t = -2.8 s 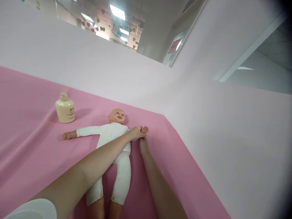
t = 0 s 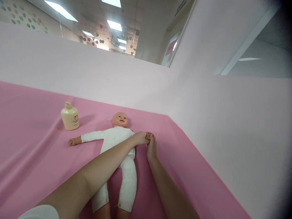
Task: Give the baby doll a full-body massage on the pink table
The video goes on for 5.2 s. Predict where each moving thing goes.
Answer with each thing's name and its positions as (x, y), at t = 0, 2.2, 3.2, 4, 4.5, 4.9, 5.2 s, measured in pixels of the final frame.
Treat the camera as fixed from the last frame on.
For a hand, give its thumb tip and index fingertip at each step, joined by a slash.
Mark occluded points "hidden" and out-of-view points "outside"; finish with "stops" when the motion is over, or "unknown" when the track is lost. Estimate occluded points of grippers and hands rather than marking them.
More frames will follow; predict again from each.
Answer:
right hand: (151, 134)/(147, 133) (147, 134)/(147, 129) (143, 136)/(145, 129) (149, 134)/(144, 131) (144, 136)/(140, 133) (147, 135)/(141, 134) (148, 135)/(144, 131)

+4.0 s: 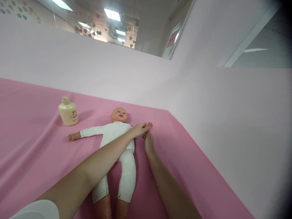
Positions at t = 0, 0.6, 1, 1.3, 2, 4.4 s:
left hand: (150, 127)/(148, 130) (151, 128)/(147, 130) (149, 121)/(148, 129) (152, 126)/(148, 129) (150, 130)/(149, 128) (149, 126)/(150, 131)
right hand: (148, 129)/(144, 126) (144, 130)/(140, 128) (147, 130)/(141, 129) (148, 129)/(144, 126) (153, 130)/(150, 129) (148, 129)/(143, 127)

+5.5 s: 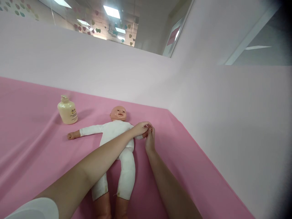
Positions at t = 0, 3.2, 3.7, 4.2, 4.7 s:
left hand: (148, 128)/(153, 128) (152, 136)/(149, 135) (148, 133)/(147, 131) (148, 127)/(145, 127) (146, 116)/(147, 125)
right hand: (150, 127)/(147, 126) (152, 127)/(145, 125) (146, 130)/(143, 130) (146, 128)/(144, 132) (149, 128)/(145, 130)

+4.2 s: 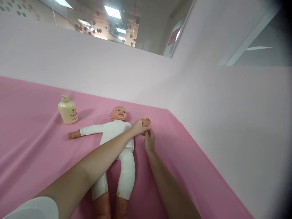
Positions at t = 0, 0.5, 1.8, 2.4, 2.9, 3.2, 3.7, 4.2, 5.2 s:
left hand: (148, 128)/(145, 127) (146, 116)/(147, 126) (150, 128)/(152, 127) (148, 124)/(147, 129) (152, 133)/(147, 129) (149, 130)/(147, 128) (147, 131)/(147, 128) (150, 125)/(147, 126) (148, 122)/(147, 127)
right hand: (146, 129)/(144, 132) (149, 129)/(145, 130) (150, 128)/(145, 127) (150, 128)/(146, 124) (148, 129)/(144, 130) (149, 129)/(144, 131) (145, 130)/(143, 129) (147, 129)/(144, 129) (146, 127)/(143, 124)

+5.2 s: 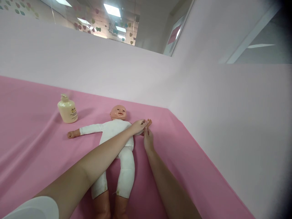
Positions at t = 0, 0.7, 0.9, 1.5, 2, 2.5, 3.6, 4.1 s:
left hand: (148, 121)/(147, 126) (146, 127)/(145, 124) (147, 127)/(146, 124) (148, 118)/(145, 127) (146, 119)/(146, 126) (151, 124)/(148, 124) (148, 126)/(146, 128) (148, 128)/(148, 128)
right hand: (146, 126)/(143, 123) (145, 128)/(145, 129) (144, 128)/(143, 130) (147, 127)/(143, 133) (148, 126)/(148, 136) (149, 126)/(149, 130) (150, 126)/(149, 128) (151, 127)/(148, 127)

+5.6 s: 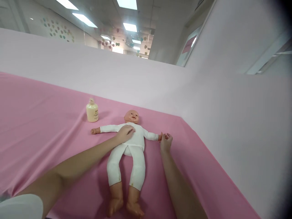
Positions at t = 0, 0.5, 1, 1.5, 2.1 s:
left hand: (133, 131)/(136, 132) (110, 133)/(110, 135) (107, 127)/(101, 125) (100, 121)/(103, 122) (110, 131)/(115, 134)
right hand: (162, 133)/(167, 133) (162, 133)/(166, 134) (161, 133)/(165, 134) (159, 133)/(166, 129) (113, 135)/(108, 127)

